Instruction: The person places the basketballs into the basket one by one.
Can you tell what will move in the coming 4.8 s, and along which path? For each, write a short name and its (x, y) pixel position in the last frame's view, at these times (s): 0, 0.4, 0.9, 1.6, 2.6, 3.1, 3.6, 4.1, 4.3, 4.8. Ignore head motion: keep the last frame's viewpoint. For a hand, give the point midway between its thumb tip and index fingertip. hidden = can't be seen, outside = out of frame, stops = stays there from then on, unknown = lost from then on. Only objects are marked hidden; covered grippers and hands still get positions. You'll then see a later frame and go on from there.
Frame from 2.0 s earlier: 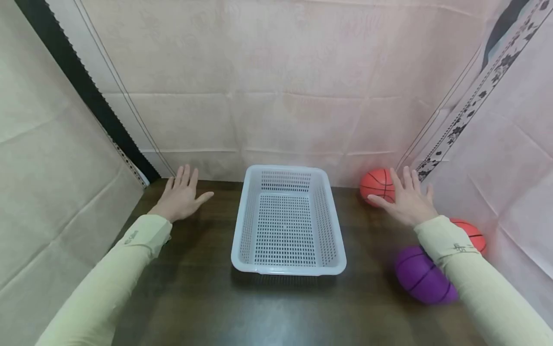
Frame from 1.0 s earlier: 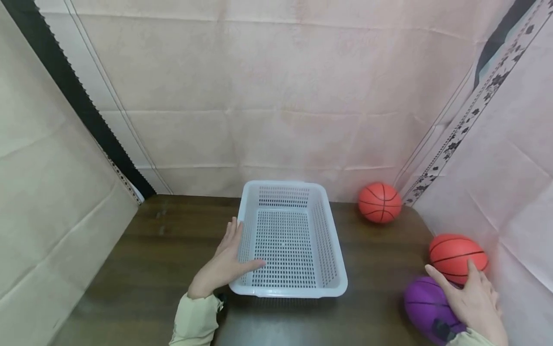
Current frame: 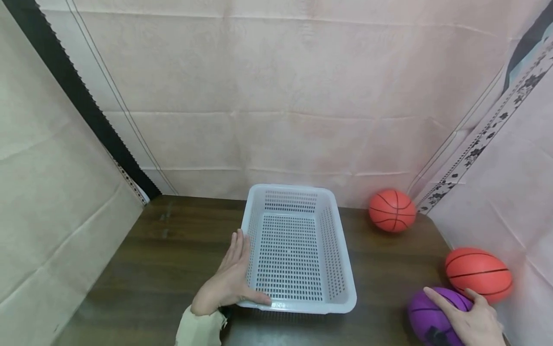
purple basketball: (435, 315) (440, 318) (443, 317) (437, 279) (409, 258) (399, 255) (388, 254) (374, 254) (369, 254) (358, 254)
right hand: (450, 288) (454, 297) (455, 297) (454, 266) (420, 248) (410, 245) (396, 244) (380, 242) (375, 241) (362, 240)

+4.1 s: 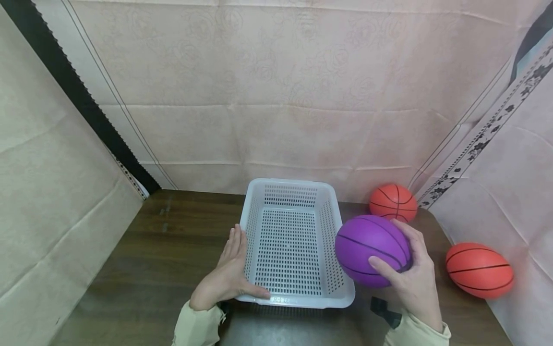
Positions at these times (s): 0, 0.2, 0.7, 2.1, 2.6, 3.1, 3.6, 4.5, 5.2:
purple basketball: (372, 251) (368, 250) (356, 251) (335, 253) (329, 255) (325, 258) (318, 264) (307, 267) (302, 262)
right hand: (379, 238) (374, 237) (362, 236) (336, 240) (328, 242) (323, 245) (310, 255) (311, 257) (319, 249)

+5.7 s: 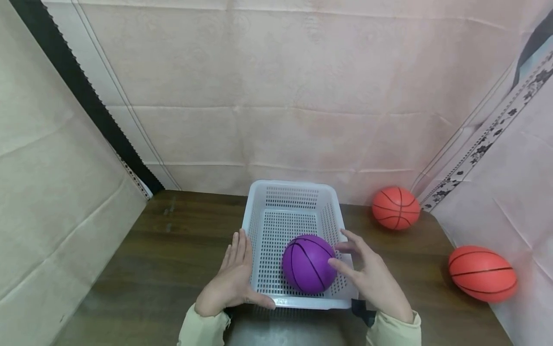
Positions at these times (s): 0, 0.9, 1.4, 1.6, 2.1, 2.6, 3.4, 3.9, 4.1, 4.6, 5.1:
orange basketball: (482, 274) (482, 274) (482, 274) (482, 274) (482, 274) (479, 268) (458, 273) (451, 274) stops
right hand: (333, 243) (452, 233) (506, 260) (504, 263) (496, 271) (491, 270) (480, 266) (461, 266) stops

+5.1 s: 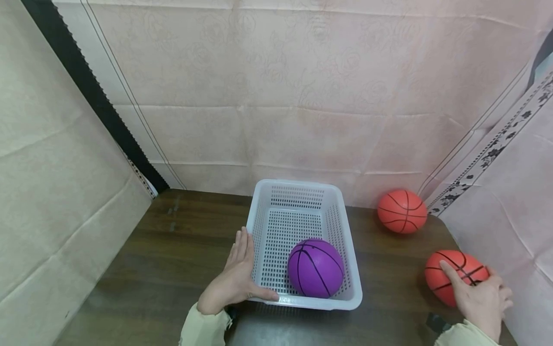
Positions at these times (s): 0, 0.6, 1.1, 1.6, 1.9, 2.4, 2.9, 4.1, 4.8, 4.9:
orange basketball: (455, 277) (443, 262) (434, 256) (425, 253) (422, 253) (403, 253) (383, 252) (330, 250) (323, 233) (324, 229)
right hand: (467, 269) (454, 252) (447, 246) (435, 243) (432, 242) (412, 243) (387, 243) (348, 251) (343, 242) (343, 240)

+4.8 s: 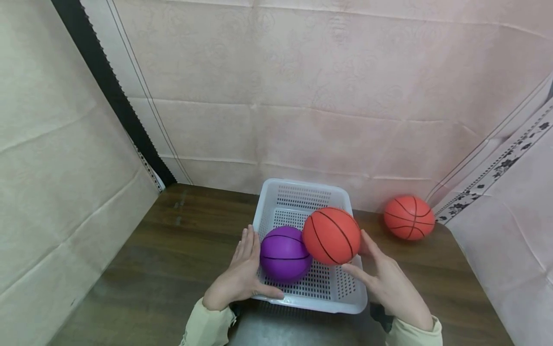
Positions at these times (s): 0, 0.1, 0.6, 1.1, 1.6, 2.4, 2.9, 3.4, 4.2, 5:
orange basketball: (331, 235) (332, 231) (317, 210) stops
right hand: (350, 245) (351, 243) (343, 246) (355, 243) (406, 229) (419, 227) (425, 220) (418, 218) (419, 218) (411, 214)

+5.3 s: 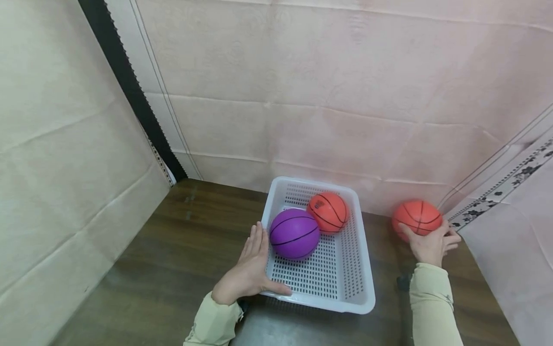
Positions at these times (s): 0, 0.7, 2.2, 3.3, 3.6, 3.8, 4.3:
orange basketball: (417, 220) (418, 224) (409, 214) (358, 217) (349, 219) (347, 223) (343, 234)
right hand: (423, 220) (422, 223) (414, 214) (361, 219) (352, 221) (351, 223) (360, 222)

